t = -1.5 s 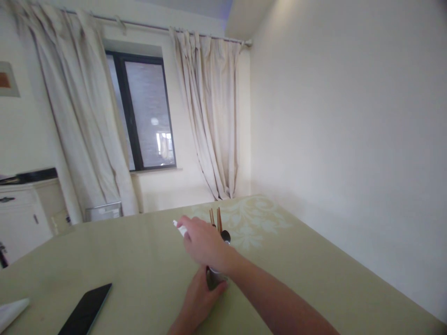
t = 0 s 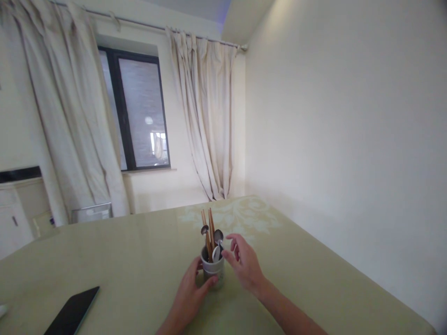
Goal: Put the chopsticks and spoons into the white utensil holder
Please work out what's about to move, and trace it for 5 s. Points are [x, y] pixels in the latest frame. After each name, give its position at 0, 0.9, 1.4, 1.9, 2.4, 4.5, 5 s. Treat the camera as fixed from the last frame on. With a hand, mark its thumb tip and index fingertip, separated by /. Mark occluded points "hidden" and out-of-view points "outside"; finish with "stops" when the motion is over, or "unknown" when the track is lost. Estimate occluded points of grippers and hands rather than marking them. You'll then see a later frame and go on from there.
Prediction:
white utensil holder: [212, 267] [242, 249] [261, 238] [261, 238] [261, 238] hidden [200, 258]
bundle of wooden chopsticks: [209, 234] [252, 217] [260, 214] [260, 214] [260, 214] [196, 238] [199, 241]
white ceramic spoon: [216, 254] [243, 237] [257, 228] [257, 228] [257, 228] hidden [192, 253]
metal spoon with patterned handle: [204, 231] [243, 215] [256, 210] [256, 210] [256, 210] hidden hidden
round metal spoon: [219, 236] [249, 224] [266, 217] [266, 217] [266, 217] hidden [207, 239]
left hand: [216, 276]/[211, 258] [217, 289]/[214, 265] [221, 297]/[227, 276] [230, 291]/[229, 273] [221, 289]/[223, 267] [196, 225]/[197, 220] [205, 224]/[205, 223]

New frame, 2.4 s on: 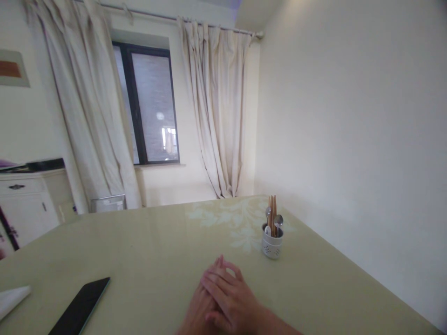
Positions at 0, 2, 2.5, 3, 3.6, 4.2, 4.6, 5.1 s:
white utensil holder: [272, 243] hidden [207, 268] stops
bundle of wooden chopsticks: [272, 217] [203, 239] [206, 243] [208, 241] [207, 242] [191, 225] [176, 217] [173, 214]
white ceramic spoon: [268, 231] hidden [200, 259] stops
metal spoon with patterned handle: [268, 213] hidden hidden [202, 244] stops
round metal spoon: [279, 221] hidden [223, 249] stops
left hand: [228, 292]/[230, 270] [204, 226]/[205, 220] [213, 226]/[213, 224] [213, 227]/[216, 227] [218, 227]/[219, 233] [188, 207]/[191, 208] [162, 200]/[165, 199] [169, 205]/[172, 201]

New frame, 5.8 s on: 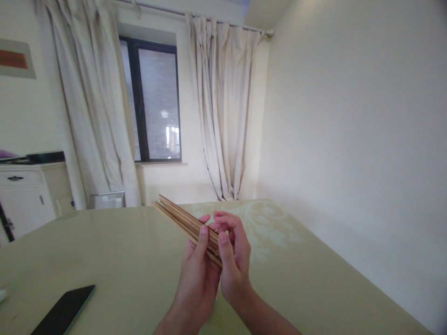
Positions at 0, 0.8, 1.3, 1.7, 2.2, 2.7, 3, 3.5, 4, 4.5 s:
bundle of wooden chopsticks: [191, 230] [213, 254] [222, 257] [223, 235] [175, 256] [181, 261] [175, 271] [179, 264] [182, 264] [179, 268]
metal spoon with patterned handle: [199, 254] [199, 254] [199, 254] [199, 254] [199, 254] [199, 254] [199, 254] [215, 261] [218, 245] [217, 241]
left hand: [205, 225]/[204, 216] [225, 253]/[223, 266] [225, 272]/[227, 280] [227, 240]/[225, 259] [180, 258]/[178, 262] [182, 263]/[180, 262] [178, 270]/[181, 261] [183, 268]/[183, 257] [180, 261]/[182, 261] [181, 258]/[183, 259]
right hand: [224, 232]/[216, 222] [223, 213]/[234, 191] [234, 209]/[233, 204] [227, 211]/[222, 210] [222, 235]/[222, 230] [209, 246]/[216, 257] [209, 259]/[215, 256] [222, 242]/[220, 246] [233, 222]/[231, 228] [234, 218]/[232, 223]

